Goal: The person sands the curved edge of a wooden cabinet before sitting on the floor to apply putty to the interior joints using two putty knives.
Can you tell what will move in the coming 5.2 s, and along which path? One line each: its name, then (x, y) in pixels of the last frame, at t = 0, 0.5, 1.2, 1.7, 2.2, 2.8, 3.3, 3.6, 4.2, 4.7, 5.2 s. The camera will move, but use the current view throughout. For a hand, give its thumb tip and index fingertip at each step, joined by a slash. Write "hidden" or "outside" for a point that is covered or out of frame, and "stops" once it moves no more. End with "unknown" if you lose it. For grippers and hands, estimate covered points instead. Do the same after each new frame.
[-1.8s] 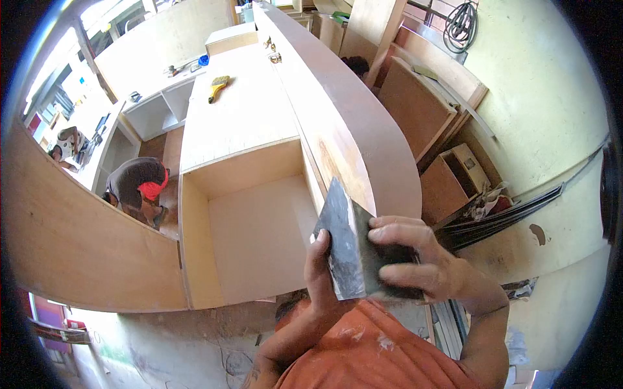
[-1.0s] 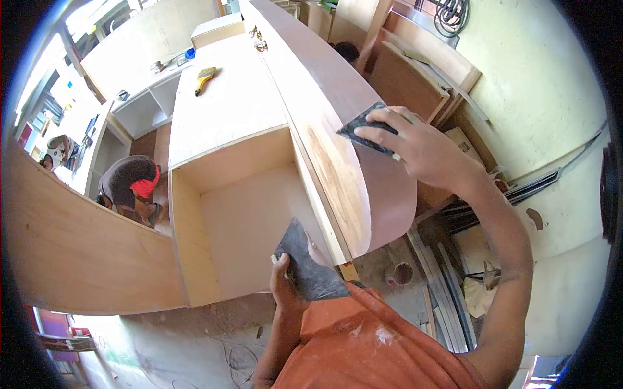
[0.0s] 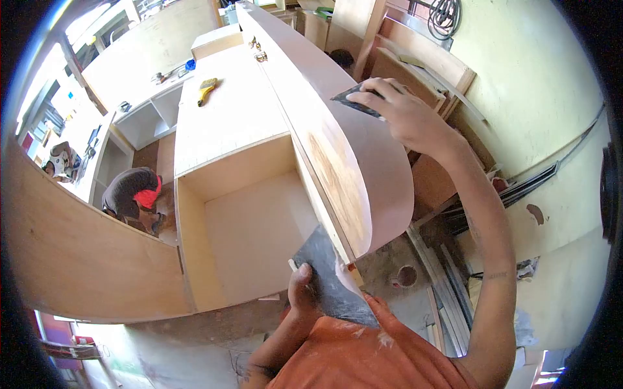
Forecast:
wide metal putty knife: (331, 280) (319, 270) (455, 287) (462, 308) (383, 318) outside (354, 382) outside (338, 377) (310, 357) (286, 338)
smaller dark putty knife: (358, 101) (401, 155) (479, 264) (473, 269) (449, 339) (422, 350) (378, 386) outside (381, 367) (334, 340) (290, 310)
left hand: (297, 262)/(320, 255) (299, 257)/(314, 246) (445, 263)/(446, 265) (454, 290)/(451, 292) (360, 315)/(364, 321) outside/(339, 384) (333, 378)/(344, 367) (343, 388)/(355, 375) (329, 384)/(326, 371) (300, 371)/(306, 365) (282, 344)/(280, 343)
right hand: (380, 115)/(360, 96) (422, 177)/(401, 168) (468, 273)/(478, 256) (467, 290)/(468, 286) (440, 347)/(451, 335) (428, 369)/(438, 352) outside outside (390, 366)/(386, 364) (337, 342)/(334, 337) (291, 312)/(290, 309)

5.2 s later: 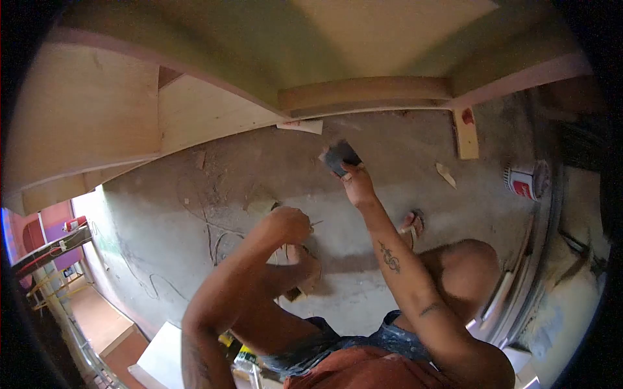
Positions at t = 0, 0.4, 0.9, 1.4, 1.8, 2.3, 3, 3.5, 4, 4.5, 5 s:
wide metal putty knife: (313, 225) (318, 231) (312, 226) (302, 208) (300, 220) (306, 229) (306, 235) (312, 231) (309, 235) (316, 230) (309, 232)
smaller dark putty knife: (340, 158) (320, 131) (320, 126) (312, 127) (295, 126) (291, 136) (307, 123) (293, 137) (320, 121) (292, 135) (323, 123)
left hand: (300, 237)/(298, 233) (303, 238)/(300, 234) (291, 238)/(287, 236) (278, 222)/(275, 223) (277, 235)/(274, 232) (280, 241)/(277, 237) (284, 246)/(280, 242) (291, 241)/(285, 238) (289, 246)/(285, 241) (293, 241)/(289, 235) (290, 244)/(287, 235)
right hand: (342, 162)/(340, 156) (317, 139)/(318, 129) (315, 128)/(326, 117) (307, 126)/(321, 116) (290, 129)/(304, 117) (287, 136)/(298, 124) (301, 124)/(314, 115) (291, 138)/(298, 126) (316, 123)/(330, 113) (293, 138)/(299, 124) (318, 125)/(332, 114)

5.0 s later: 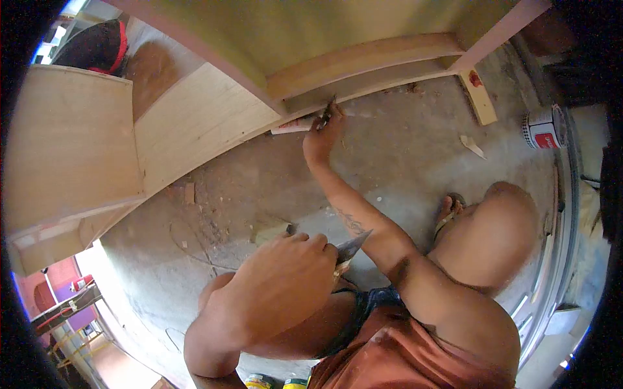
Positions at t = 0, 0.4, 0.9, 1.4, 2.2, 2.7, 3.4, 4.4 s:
wide metal putty knife: (349, 250) (342, 248) (287, 192) (303, 211) (289, 244) (292, 221) (281, 239) (298, 221)
smaller dark putty knife: (325, 115) (285, 142) (321, 171) (354, 123) (278, 148) (291, 181) (299, 120) (371, 109)
left hand: (326, 275)/(317, 262) (314, 270)/(313, 261) (267, 186)/(277, 178) (284, 205)/(290, 196) (274, 240)/(284, 232) (269, 209)/(272, 201) (265, 234)/(273, 223) (280, 214)/(285, 205)
right hand: (320, 118)/(334, 100) (285, 146)/(291, 130) (322, 183)/(318, 161) (343, 133)/(347, 115) (284, 156)/(284, 140) (299, 183)/(287, 172) (290, 128)/(308, 112) (358, 115)/(373, 101)

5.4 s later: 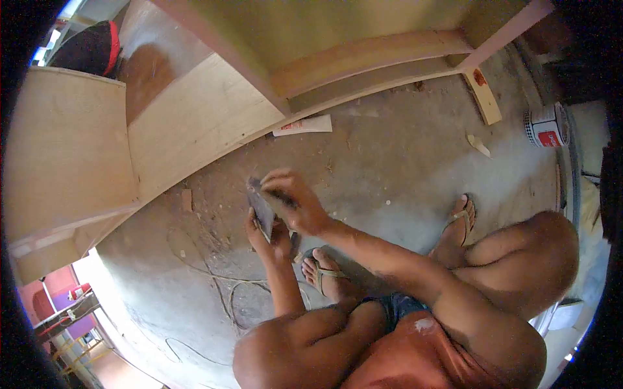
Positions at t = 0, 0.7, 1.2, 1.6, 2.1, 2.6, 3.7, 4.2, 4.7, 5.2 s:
wide metal putty knife: (261, 209) (297, 232) (288, 234) (285, 229) (290, 218) (308, 225) (300, 230) (270, 216) (292, 226) (290, 232)
smaller dark putty knife: (277, 195) (373, 101) (287, 126) (273, 153) (288, 191) (338, 122) (323, 134) (298, 203) (371, 112) (358, 119)
left hand: (250, 213)/(258, 202) (276, 228)/(284, 215) (267, 233)/(275, 220) (267, 229)/(275, 215) (263, 214)/(268, 205) (287, 224)/(296, 210) (278, 228)/(287, 212) (253, 216)/(262, 204) (271, 224)/(279, 211) (268, 229)/(276, 219)
right hand: (280, 202)/(270, 186) (362, 105)/(379, 93) (277, 135)/(294, 118) (278, 157)/(277, 141) (300, 197)/(283, 183) (342, 122)/(346, 113) (325, 130)/(323, 127) (299, 214)/(288, 207) (372, 126)/(377, 110) (357, 128)/(363, 118)

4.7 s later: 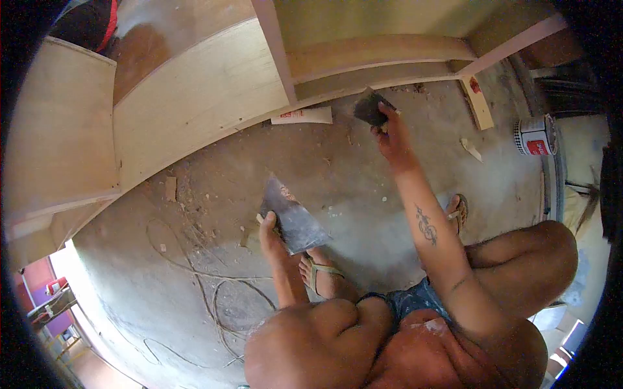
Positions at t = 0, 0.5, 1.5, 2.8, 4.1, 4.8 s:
wide metal putty knife: (292, 218) (289, 224) (295, 219) (278, 214) (285, 217) (268, 225)
smaller dark putty knife: (372, 108) (358, 114) (313, 122) (349, 99) (317, 88) (261, 143)
left hand: (269, 214)/(278, 201) (265, 220)/(274, 210) (276, 215)/(283, 203) (256, 211)/(265, 197) (266, 213)/(273, 202) (245, 219)/(254, 210)
right hand: (373, 122)/(378, 107) (357, 122)/(363, 113) (322, 118)/(324, 116) (363, 94)/(357, 96) (305, 98)/(326, 75) (282, 150)/(275, 127)

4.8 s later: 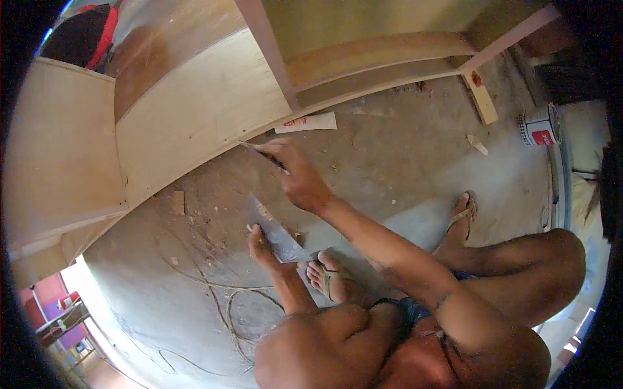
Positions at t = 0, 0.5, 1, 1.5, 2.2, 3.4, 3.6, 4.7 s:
wide metal putty knife: (277, 235) (324, 204) (400, 186) (418, 32) (531, 48) (485, 140) (472, 71) (491, 76)
smaller dark putty knife: (266, 156) (347, 176) (410, 159) (516, 139) (534, 105) (519, 77) (530, 89) (502, 97)
left hand: (254, 231)/(263, 221) (297, 191)/(306, 184) (383, 156)/(378, 150) (434, 55)/(403, 41) (554, 38)/(521, 25) (483, 165)/(473, 145) (469, 54)/(452, 48) (493, 52)/(465, 47)
right hand: (287, 161)/(279, 138) (351, 188)/(340, 169) (398, 171)/(401, 147) (529, 138)/(500, 116) (542, 111)/(527, 102) (538, 78)/(522, 76) (538, 107)/(522, 99) (500, 118)/(502, 87)

